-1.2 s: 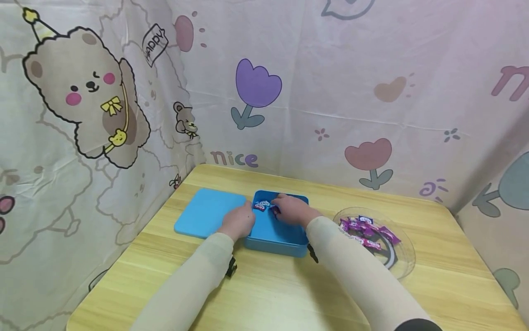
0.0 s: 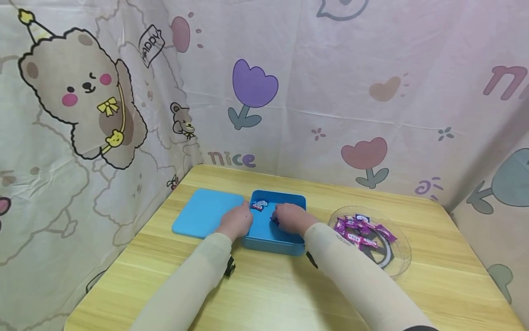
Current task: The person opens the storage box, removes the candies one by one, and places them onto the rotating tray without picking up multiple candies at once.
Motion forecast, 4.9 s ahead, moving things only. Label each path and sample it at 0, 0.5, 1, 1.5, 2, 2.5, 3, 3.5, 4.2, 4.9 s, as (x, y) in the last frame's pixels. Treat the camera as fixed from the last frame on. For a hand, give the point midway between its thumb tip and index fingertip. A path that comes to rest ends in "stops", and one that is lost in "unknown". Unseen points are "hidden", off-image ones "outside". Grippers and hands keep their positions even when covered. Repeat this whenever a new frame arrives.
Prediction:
purple wrapped candy: (274, 219) (276, 221) (278, 223) (287, 219) (313, 218) (351, 221) (378, 230) (379, 233) hidden hidden
right hand: (269, 225) (271, 227) (271, 228) (280, 223) (305, 221) (344, 226) (371, 235) (374, 241) (361, 232) (316, 219)

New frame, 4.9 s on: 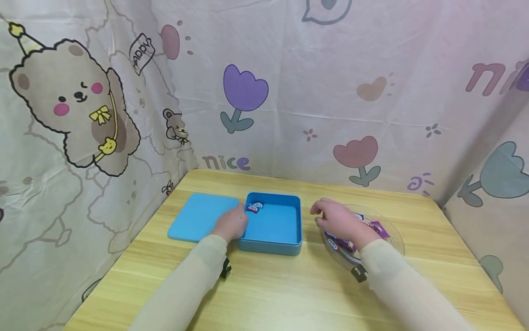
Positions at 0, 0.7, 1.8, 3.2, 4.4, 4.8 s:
pink and white wrapped candy: (252, 209) (252, 209) (249, 209) (275, 222) (281, 223) (301, 221)
right hand: (309, 218) (264, 214) (243, 216) (269, 227) (276, 228) (295, 225)

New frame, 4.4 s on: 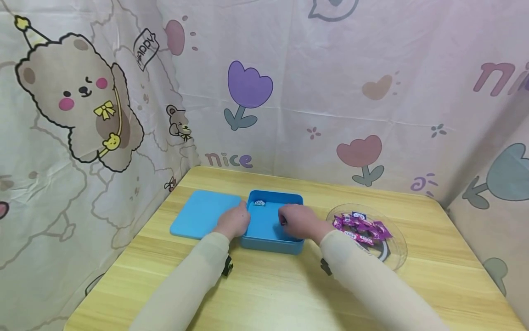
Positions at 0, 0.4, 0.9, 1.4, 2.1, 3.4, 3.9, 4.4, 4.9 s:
pink and white wrapped candy: (283, 222) (304, 220) (344, 222) (365, 238) (365, 243) hidden (367, 245) stops
right hand: (279, 226) (298, 224) (339, 229) (362, 243) (361, 249) (306, 221) (280, 213) (258, 211) (250, 209)

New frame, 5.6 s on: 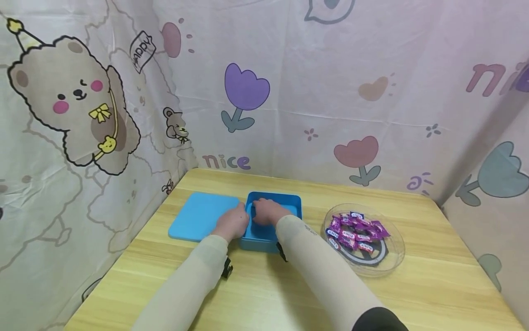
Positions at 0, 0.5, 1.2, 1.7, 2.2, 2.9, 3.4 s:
blue and white wrapped candy: (254, 211) hidden hidden hidden (272, 226) (320, 217) (370, 233)
right hand: (247, 211) (251, 220) (260, 223) (261, 225) (266, 227) (315, 220) (365, 237)

